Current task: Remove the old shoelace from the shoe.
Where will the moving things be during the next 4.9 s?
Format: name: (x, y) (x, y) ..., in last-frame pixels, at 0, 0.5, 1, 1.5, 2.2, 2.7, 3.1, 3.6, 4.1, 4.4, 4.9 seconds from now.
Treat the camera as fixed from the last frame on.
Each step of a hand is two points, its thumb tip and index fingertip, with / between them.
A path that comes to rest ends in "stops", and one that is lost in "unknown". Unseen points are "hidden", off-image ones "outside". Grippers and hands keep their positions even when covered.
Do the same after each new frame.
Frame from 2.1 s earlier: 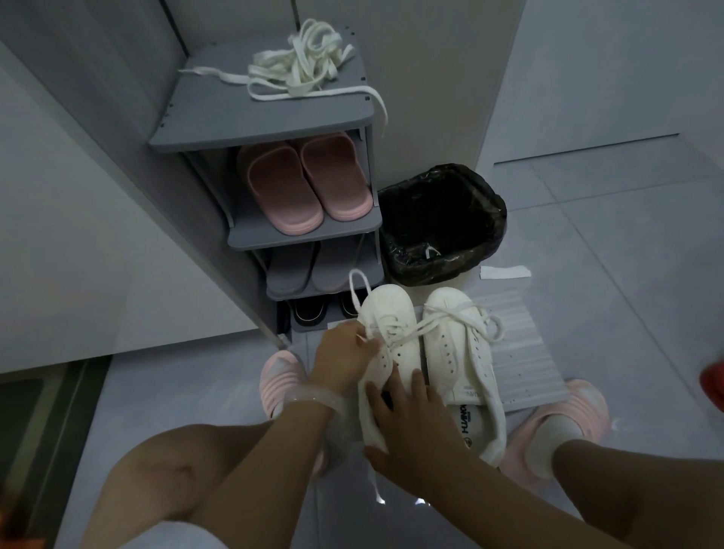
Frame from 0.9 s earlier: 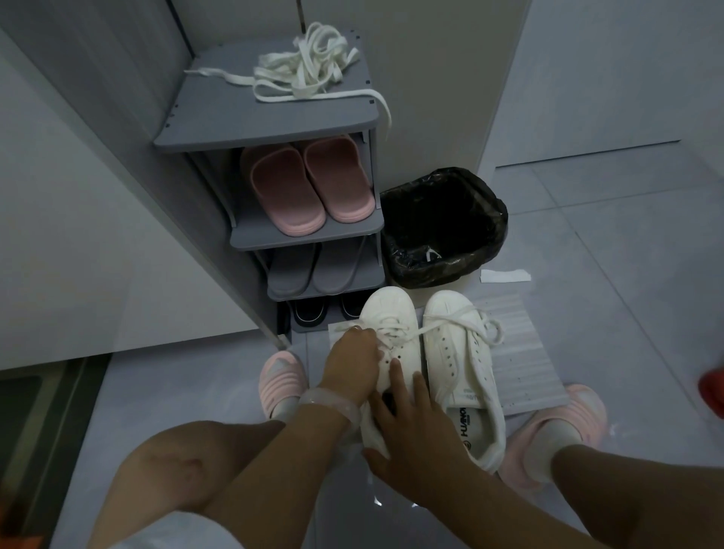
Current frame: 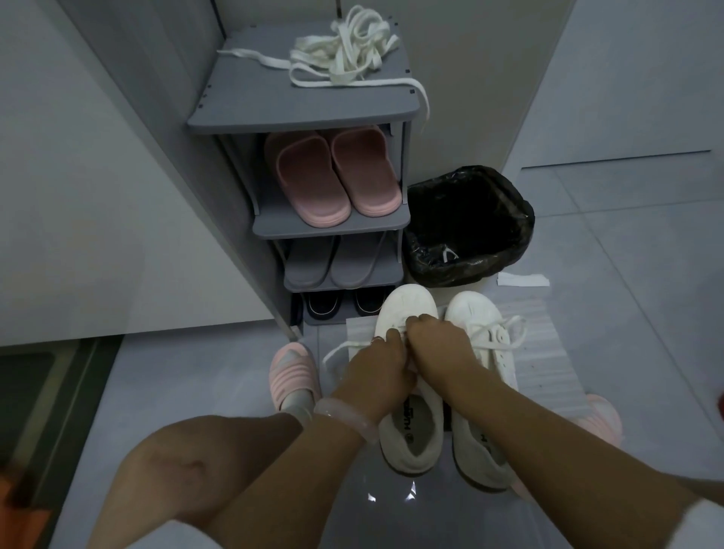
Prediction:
white sneaker (left foot): (412, 396) (417, 378) (423, 379) (422, 378) (418, 382) (419, 365) stops
old white shoelace: (407, 337) (412, 335) (444, 331) (457, 315) (457, 324) (459, 333) (442, 332) (439, 328) (439, 323) (443, 328) (436, 333)
left hand: (408, 360)/(396, 339) (383, 369)/(379, 329) (411, 364)/(392, 325) (395, 359)/(414, 338) (406, 333)/(407, 328) (417, 314)/(410, 342) (377, 293)/(374, 310) (401, 337)/(397, 340) (411, 329)/(408, 326) (393, 299)/(392, 301) (398, 341)/(386, 334)
right hand: (413, 334)/(410, 322) (419, 346)/(441, 351) (475, 334)/(460, 312) (546, 254)/(546, 255) (497, 288)/(494, 284) (380, 481)/(399, 422) (384, 429)/(402, 369) (388, 485)/(415, 428) (388, 475)/(415, 419) (387, 492)/(414, 433) (389, 495)/(412, 433)

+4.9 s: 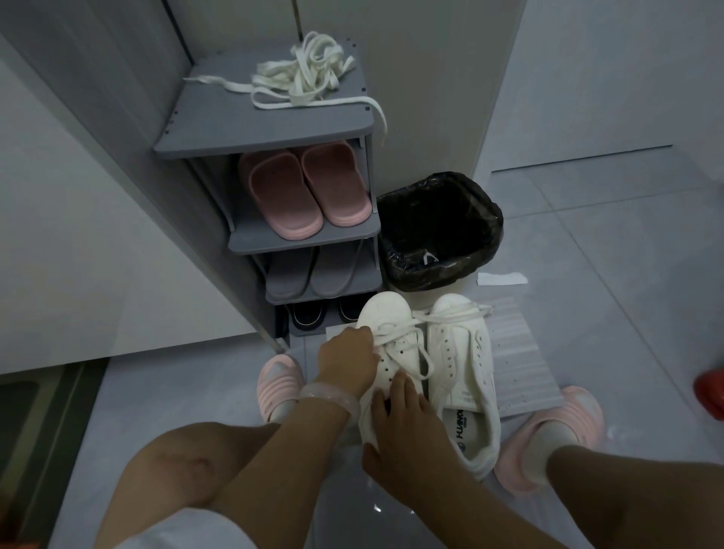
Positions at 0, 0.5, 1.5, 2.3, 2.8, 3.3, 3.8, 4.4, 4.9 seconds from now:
white sneaker (left foot): (391, 369) (388, 369) (399, 397) (397, 384) (398, 385) (403, 382) (404, 383) (399, 364) (400, 366)
old white shoelace: (409, 335) (397, 330) (383, 333) (382, 335) (406, 328) (426, 307) (405, 326) (426, 320) (425, 324)
left hand: (373, 345)/(362, 340) (357, 282)/(360, 290) (394, 362)/(376, 346) (364, 367)/(361, 337) (391, 365)/(380, 335) (402, 389)/(398, 360) (402, 383)/(395, 364) (383, 336)/(380, 334) (388, 314)/(374, 334)
right hand: (369, 497)/(391, 435) (364, 486)/(391, 420) (397, 333)/(393, 332) (408, 333)/(426, 339) (439, 336)/(427, 321) (496, 256)/(498, 247) (451, 335)/(436, 317) (366, 463)/(374, 431) (355, 449)/(360, 374)

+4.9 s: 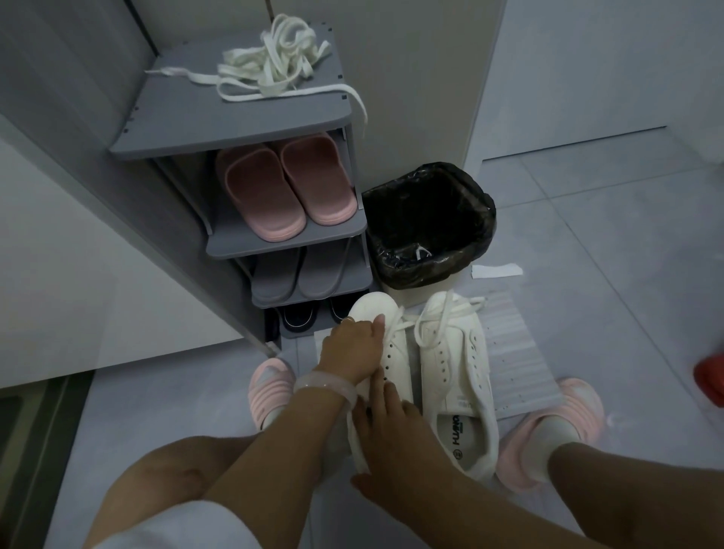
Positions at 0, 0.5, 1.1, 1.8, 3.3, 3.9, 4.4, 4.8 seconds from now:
white sneaker (left foot): (390, 371) (372, 370) (389, 367) (390, 369) (376, 360) (382, 362) stops
old white shoelace: (416, 324) (384, 332) (395, 338) (397, 340) (369, 338) (394, 316) (391, 323) (398, 323)
left hand: (377, 316)/(364, 337) (313, 257)/(330, 279) (358, 301)/(357, 306) (363, 334)/(369, 325) (379, 422)/(384, 393) (394, 447)/(396, 410) (395, 393)/(395, 360) (403, 397)/(396, 360)
right hand: (345, 462)/(349, 381) (344, 451)/(356, 379) (347, 444)/(367, 373) (351, 518)/(385, 434) (375, 321)/(372, 324) (418, 250)/(423, 249) (425, 322)/(410, 311) (447, 287)/(450, 271)

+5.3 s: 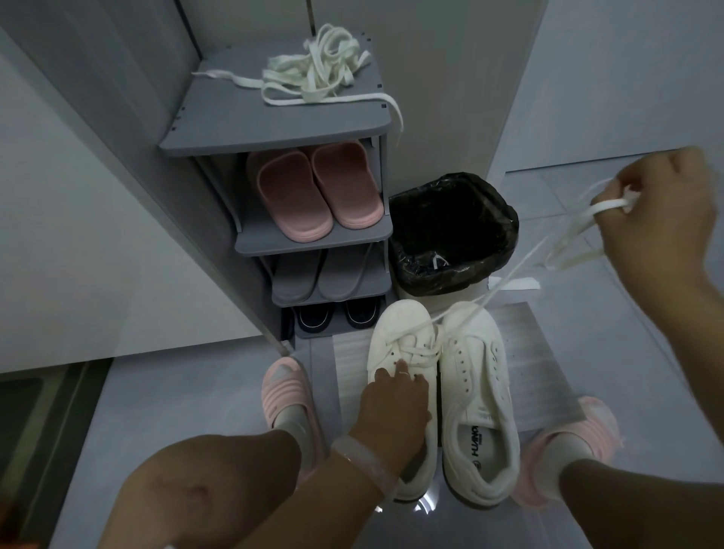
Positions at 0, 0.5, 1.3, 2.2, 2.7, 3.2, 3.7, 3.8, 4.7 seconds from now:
white sneaker (left foot): (404, 369) (406, 396) (400, 390) (402, 389) (404, 400) (399, 400) (404, 399) (406, 400) (399, 366)
old white shoelace: (503, 281) (425, 344) (419, 348) (416, 309) (400, 337) (395, 333) (406, 335) (417, 341) (447, 278)
left hand: (425, 403)/(417, 373) (388, 340)/(390, 330) (382, 327)/(379, 333) (392, 231)/(383, 251) (380, 342)/(377, 349) (370, 326)/(369, 330) (388, 308)/(386, 323) (408, 306)/(400, 333) (414, 258)/(434, 262)
right hand: (611, 192)/(618, 190) (447, 340)/(441, 327) (394, 411)/(371, 364) (384, 402)/(378, 373) (387, 371)/(377, 348) (389, 352)/(386, 328) (413, 335)/(414, 300) (426, 340)/(432, 307) (454, 305)/(448, 291)

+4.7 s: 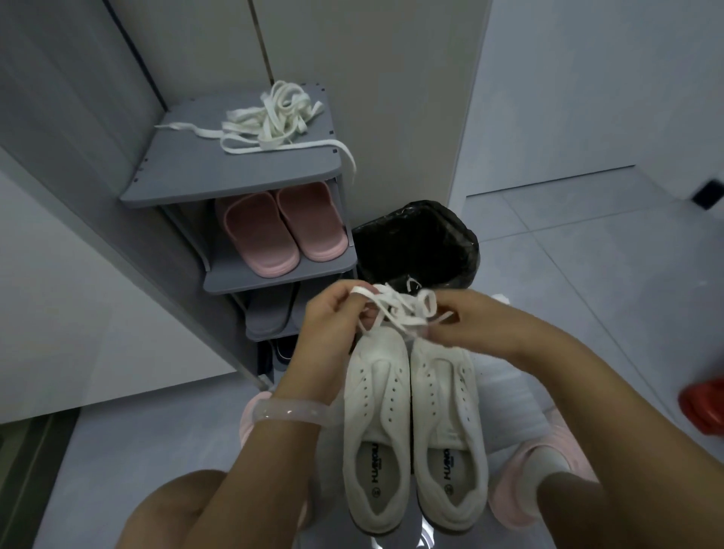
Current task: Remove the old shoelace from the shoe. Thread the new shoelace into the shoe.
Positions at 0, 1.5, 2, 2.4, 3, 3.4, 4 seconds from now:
old white shoelace: (399, 308) (402, 287) stops
new white shoelace: (283, 120) (265, 119) (277, 121) (206, 121) (182, 164) (182, 188) (218, 209)
new white shoelace: (252, 125) (252, 125) (252, 125) (252, 125) (252, 125) (252, 133) (235, 125)
left hand: (370, 290)/(387, 293) (242, 253)/(253, 243) (238, 256)/(243, 247) (186, 224)/(225, 215) (213, 251)/(214, 267) outside (247, 326)/(241, 352)
right hand: (408, 332)/(403, 319) (265, 129)/(263, 100) (310, 131)/(321, 126) (189, 264)/(195, 265) (253, 165)/(242, 135) (272, 125)/(275, 130) (251, 156)/(250, 151)

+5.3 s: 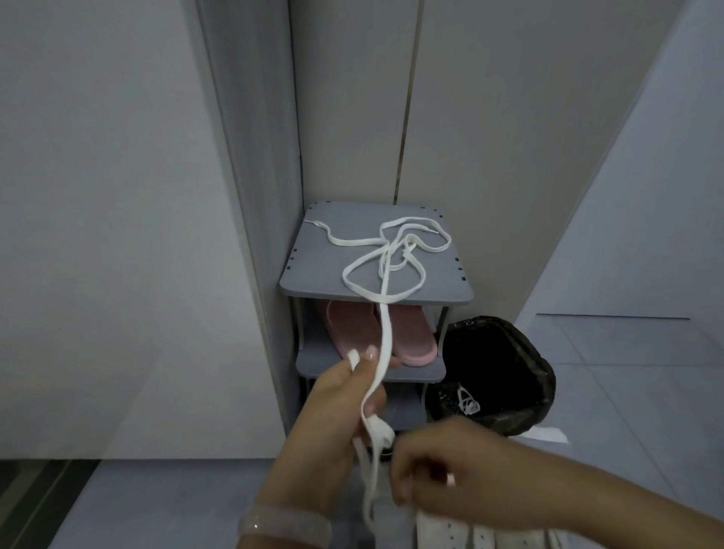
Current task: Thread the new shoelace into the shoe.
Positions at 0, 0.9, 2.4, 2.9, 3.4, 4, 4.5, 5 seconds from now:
white sneaker (left foot): (455, 534) (455, 534) (455, 534) (455, 534) (455, 534) (455, 534) (455, 534) outside
white sneaker (right foot): (529, 540) (529, 540) (529, 540) (529, 540) (529, 540) outside outside outside
new white shoelace: (380, 379) (327, 365) (398, 456) (477, 462) (464, 437) (460, 454) (469, 457) (453, 430)
left hand: (372, 346)/(401, 372) (332, 370)/(343, 402) (346, 327)/(369, 333) (440, 385)/(450, 401) (445, 377)/(467, 402) (460, 390)/(481, 414) (469, 400)/(489, 425) (442, 366)/(470, 383)
right hand: (397, 476)/(401, 505) (406, 310)/(407, 299) (524, 462)/(531, 483) (513, 337)/(491, 344) (517, 459)/(517, 452) outside/(540, 515) outside/(583, 510) outside/(487, 523)

